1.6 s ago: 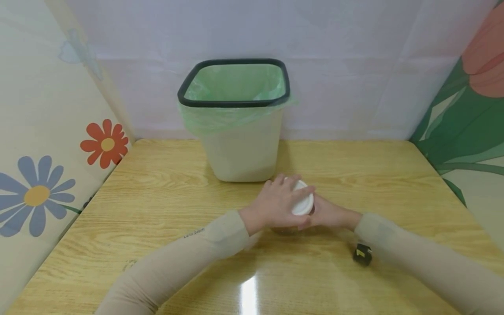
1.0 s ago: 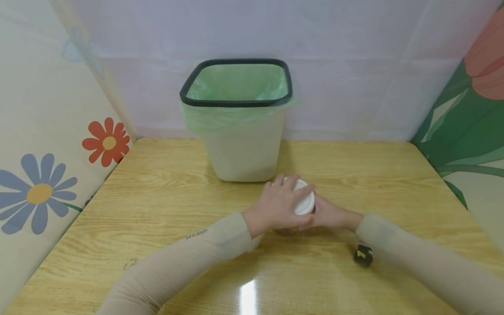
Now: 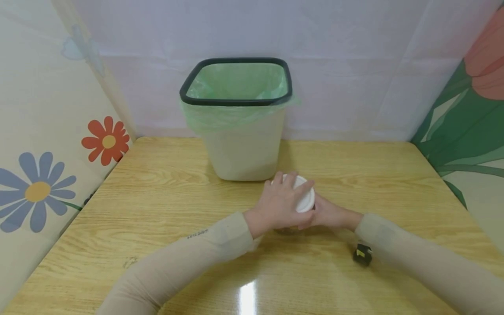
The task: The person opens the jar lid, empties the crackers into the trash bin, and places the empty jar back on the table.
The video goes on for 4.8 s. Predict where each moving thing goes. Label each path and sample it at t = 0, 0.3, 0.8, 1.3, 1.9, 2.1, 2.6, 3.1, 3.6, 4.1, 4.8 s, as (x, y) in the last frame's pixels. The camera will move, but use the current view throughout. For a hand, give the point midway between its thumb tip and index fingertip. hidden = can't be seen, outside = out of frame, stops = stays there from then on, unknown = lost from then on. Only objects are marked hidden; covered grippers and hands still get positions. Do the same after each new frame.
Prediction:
white round jar lid: (297, 193) (297, 193) (292, 191) (285, 190) (277, 190) (274, 190) (270, 190) (263, 190) (260, 191) (256, 191) (249, 191)
left hand: (306, 197) (306, 195) (302, 193) (295, 193) (289, 193) (286, 192) (282, 192) (274, 192) (270, 192) (266, 192) (260, 191)

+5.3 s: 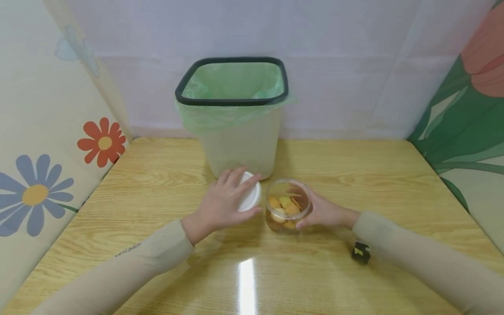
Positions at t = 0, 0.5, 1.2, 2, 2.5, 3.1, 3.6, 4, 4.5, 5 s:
white round jar lid: (242, 192) (238, 196) (235, 200) (234, 204) (234, 207) (235, 210) (235, 214) stops
left hand: (252, 192) (247, 195) (244, 201) (242, 206) (242, 209) (242, 213) (243, 217) (244, 222) (244, 225) (244, 226)

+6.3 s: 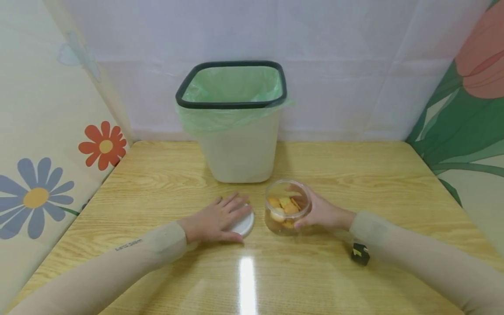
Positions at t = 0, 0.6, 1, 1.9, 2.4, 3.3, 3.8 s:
clear plastic jar of crackers: (287, 207) (290, 203) (295, 199) (299, 193) (303, 188) (310, 176) (314, 171)
left hand: (239, 222) (217, 198) (197, 178) (177, 153) (172, 140) (163, 112) (161, 98)
right hand: (283, 203) (286, 196) (291, 194) (294, 189) (298, 185) (304, 176) (308, 170)

